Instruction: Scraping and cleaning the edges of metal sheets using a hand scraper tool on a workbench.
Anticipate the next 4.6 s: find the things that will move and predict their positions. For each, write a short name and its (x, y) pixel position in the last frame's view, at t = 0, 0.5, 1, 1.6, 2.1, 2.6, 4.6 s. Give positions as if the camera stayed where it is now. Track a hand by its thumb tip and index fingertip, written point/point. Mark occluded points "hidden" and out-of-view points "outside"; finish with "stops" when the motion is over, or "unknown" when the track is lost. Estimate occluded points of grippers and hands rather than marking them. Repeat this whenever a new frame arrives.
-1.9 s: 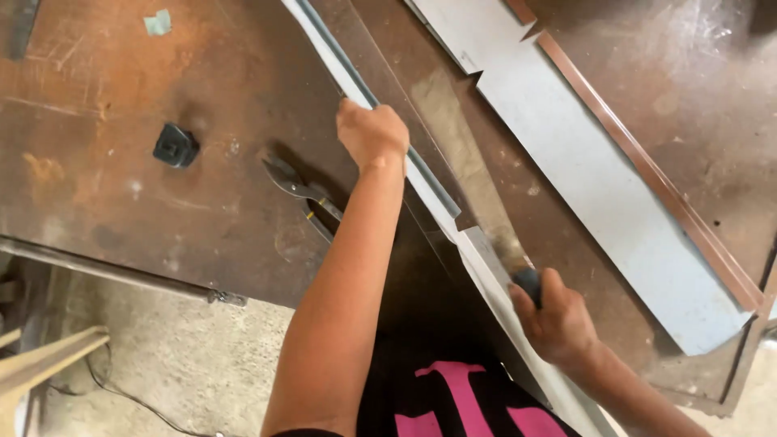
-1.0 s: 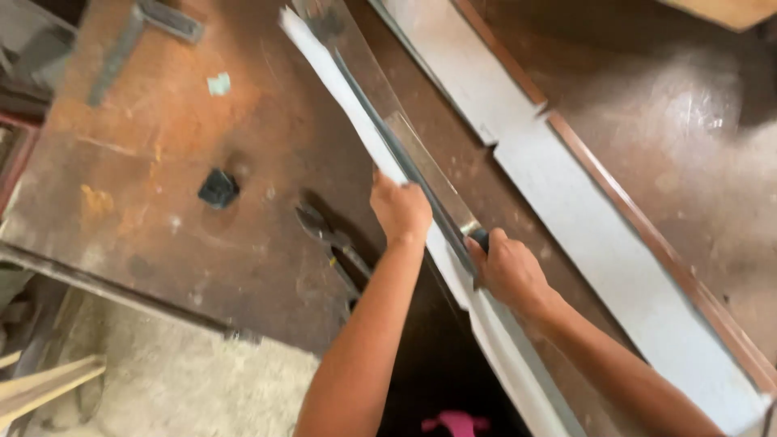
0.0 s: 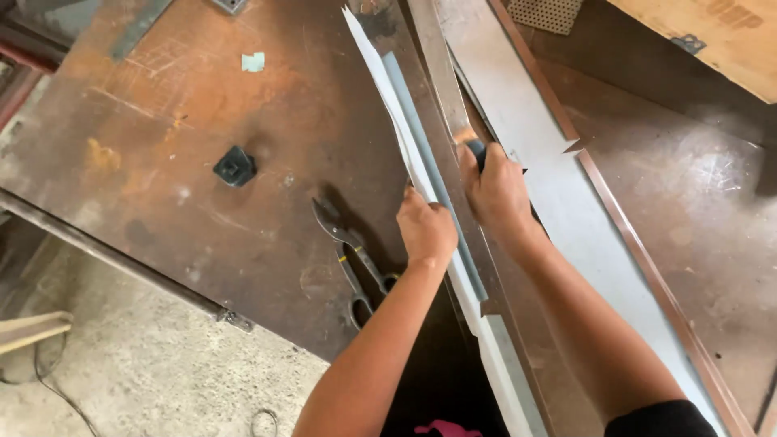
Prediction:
notched brown and white metal sheet: (480, 323) (480, 310) (479, 301) (484, 321) (485, 306) (477, 321) outside
flat metal scraper with black handle: (446, 85) (475, 190) (505, 237) (507, 295) (483, 177) (448, 75) (582, 247)
left hand: (429, 201)/(422, 187) (422, 200)/(416, 183) (429, 189)/(420, 166) (427, 192)/(415, 172) (427, 202)/(414, 180) (406, 214)/(403, 198) (266, 405)/(227, 415)
right hand: (452, 153)/(474, 169) (492, 252)/(519, 268) (541, 345)/(555, 355) (540, 361)/(559, 375) (510, 271)/(533, 285) (462, 148)/(487, 167) outside

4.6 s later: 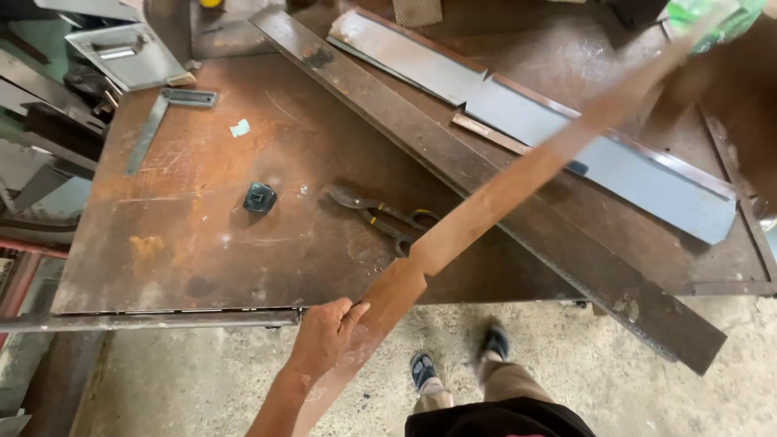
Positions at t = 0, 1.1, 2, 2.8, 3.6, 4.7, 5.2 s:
notched brown and white metal sheet: (419, 265) (450, 184) (436, 177) (435, 170) (431, 177) stops
flat metal scraper with black handle: (516, 146) (516, 146) (526, 157) (545, 118) (523, 181) (527, 181) (583, 113)
tin snips with yellow bands: (379, 211) (379, 211) (379, 211) (379, 211) (367, 220) (369, 259) (369, 259)
left hand: (366, 305)/(341, 329) (473, 222)/(457, 241) (535, 214)/(486, 189) (516, 218)/(464, 191) (401, 200)/(352, 211) (539, 265)/(528, 286) (539, 267)/(528, 289)
right hand: (653, 155)/(627, 179) (607, 285)/(605, 276) (561, 195)/(569, 200) (580, 185)/(594, 200) (549, 236)/(576, 232) (567, 226)/(586, 234) (595, 183)/(599, 191)

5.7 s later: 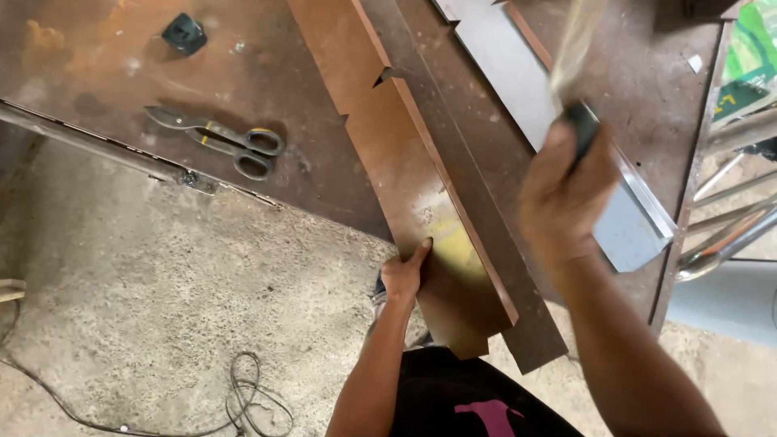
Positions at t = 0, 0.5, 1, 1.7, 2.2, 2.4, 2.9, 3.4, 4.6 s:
notched brown and white metal sheet: (364, 97) (365, 87) (363, 76) (361, 70) (366, 89) (377, 90) (372, 72) (372, 85) (377, 102)
flat metal scraper with black handle: (573, 55) (542, 152) (619, 202) (510, 274) (505, 263) (586, 195) (566, 289) (519, 295) (478, 92)
left hand: (432, 242)/(414, 264) (433, 231)/(416, 251) (428, 225)/(409, 248) (424, 226)/(404, 251) (426, 233)/(405, 253) (429, 236)/(408, 254) (429, 236)/(411, 257) (405, 197)/(385, 212) (410, 175)/(382, 192)
right hand: (539, 138)/(538, 144) (559, 249)/(558, 273) (602, 323)/(600, 331) (546, 348)/(559, 353) (510, 317)/(538, 333) (562, 291)/(575, 304) (575, 372)/(578, 379) (553, 377)/(571, 392) (470, 165)/(491, 193)

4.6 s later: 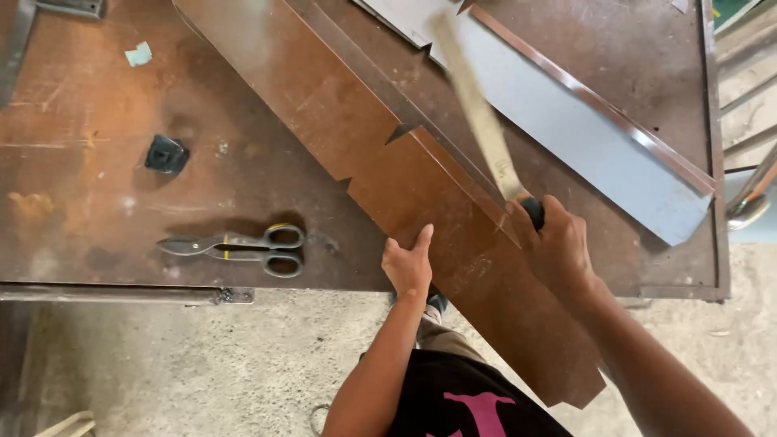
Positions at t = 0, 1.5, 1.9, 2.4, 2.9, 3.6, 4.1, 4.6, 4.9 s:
notched brown and white metal sheet: (374, 158) (415, 200) (443, 248) (442, 235) (441, 242) (437, 224) (434, 230) (434, 244) (421, 228)
flat metal scraper with black handle: (488, 131) (584, 301) (467, 201) (475, 174) (500, 182) (435, 155) (425, 22) (357, 12) (319, 44)
left hand: (436, 224)/(410, 244) (334, 128)/(333, 128) (371, 176)/(361, 204) (427, 184)/(391, 107) (422, 182)/(358, 112) (418, 181)/(360, 112) (413, 175)/(356, 109) (388, 163)/(338, 97) (379, 149)/(326, 93)
right hand: (506, 212)/(535, 232) (611, 359)/(620, 354) (502, 252)/(527, 263) (506, 232)/(531, 244) (514, 254)/(529, 271) (452, 213)/(478, 230) (431, 119)/(442, 136) (390, 83)/(413, 96) (354, 90)/(376, 93)

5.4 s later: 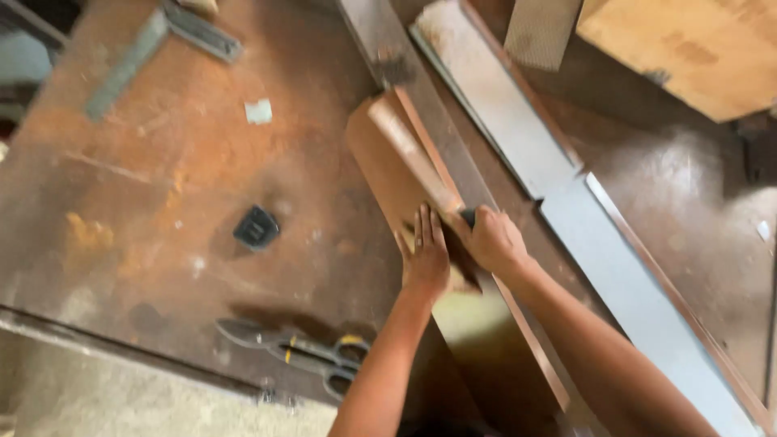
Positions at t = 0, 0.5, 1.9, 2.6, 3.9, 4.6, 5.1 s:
notched brown and white metal sheet: (522, 407) (521, 408) (510, 382) (529, 382) (526, 363) (520, 366) (526, 370)
flat metal scraper with black handle: (425, 170) (476, 164) (593, 326) (630, 315) (653, 297) (535, 240) (511, 234)
left hand: (461, 281)/(437, 204) (466, 286)/(434, 207) (464, 260)/(407, 233) (463, 274)/(412, 269) (471, 246)/(439, 233) (464, 249)/(437, 243) (445, 193)/(404, 207)
right hand: (456, 217)/(478, 227) (491, 225)/(515, 238) (608, 411)/(633, 421) (606, 391)/(623, 401) (616, 391)/(626, 414) (553, 315)/(576, 331) (519, 285)/(542, 308)

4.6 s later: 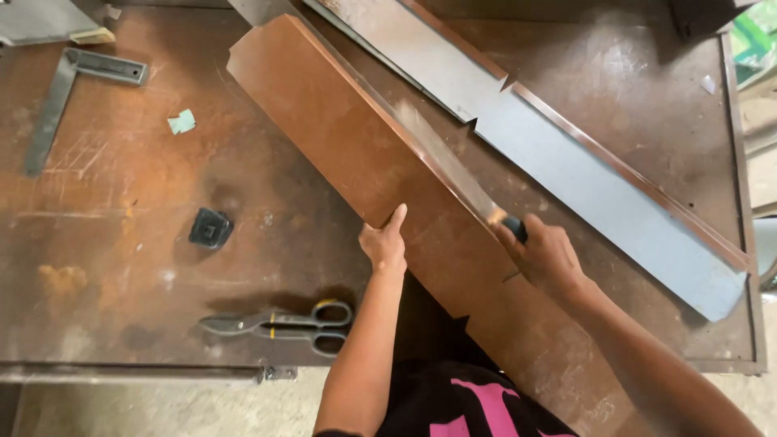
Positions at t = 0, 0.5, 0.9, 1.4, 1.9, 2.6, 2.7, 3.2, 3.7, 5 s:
notched brown and white metal sheet: (489, 297) (487, 297) (482, 287) (485, 280) (478, 289) (489, 296) (488, 294) (494, 306) (487, 294) (482, 297)
flat metal scraper with black handle: (461, 180) (444, 183) (481, 44) outside outside (390, 48) (412, 91) (439, 171) (498, 114) (482, 232)
left hand: (406, 209)/(384, 213) (365, 164)/(345, 192) (333, 138)/(329, 149) (339, 139)/(321, 161) (345, 138)/(327, 158) (343, 138)/(324, 161) (344, 137)/(322, 158) (347, 138)/(321, 158) (419, 222)/(395, 233) (414, 223)/(390, 233)
right hand: (497, 240)/(524, 247) (463, 225)/(493, 240) (483, 138)/(489, 147) (402, 88)/(416, 98) (371, 61)/(385, 67) (410, 121)/(436, 137) (428, 156)/(447, 167) (461, 218)/(488, 230) (500, 207)/(516, 218) (508, 283)/(535, 294)

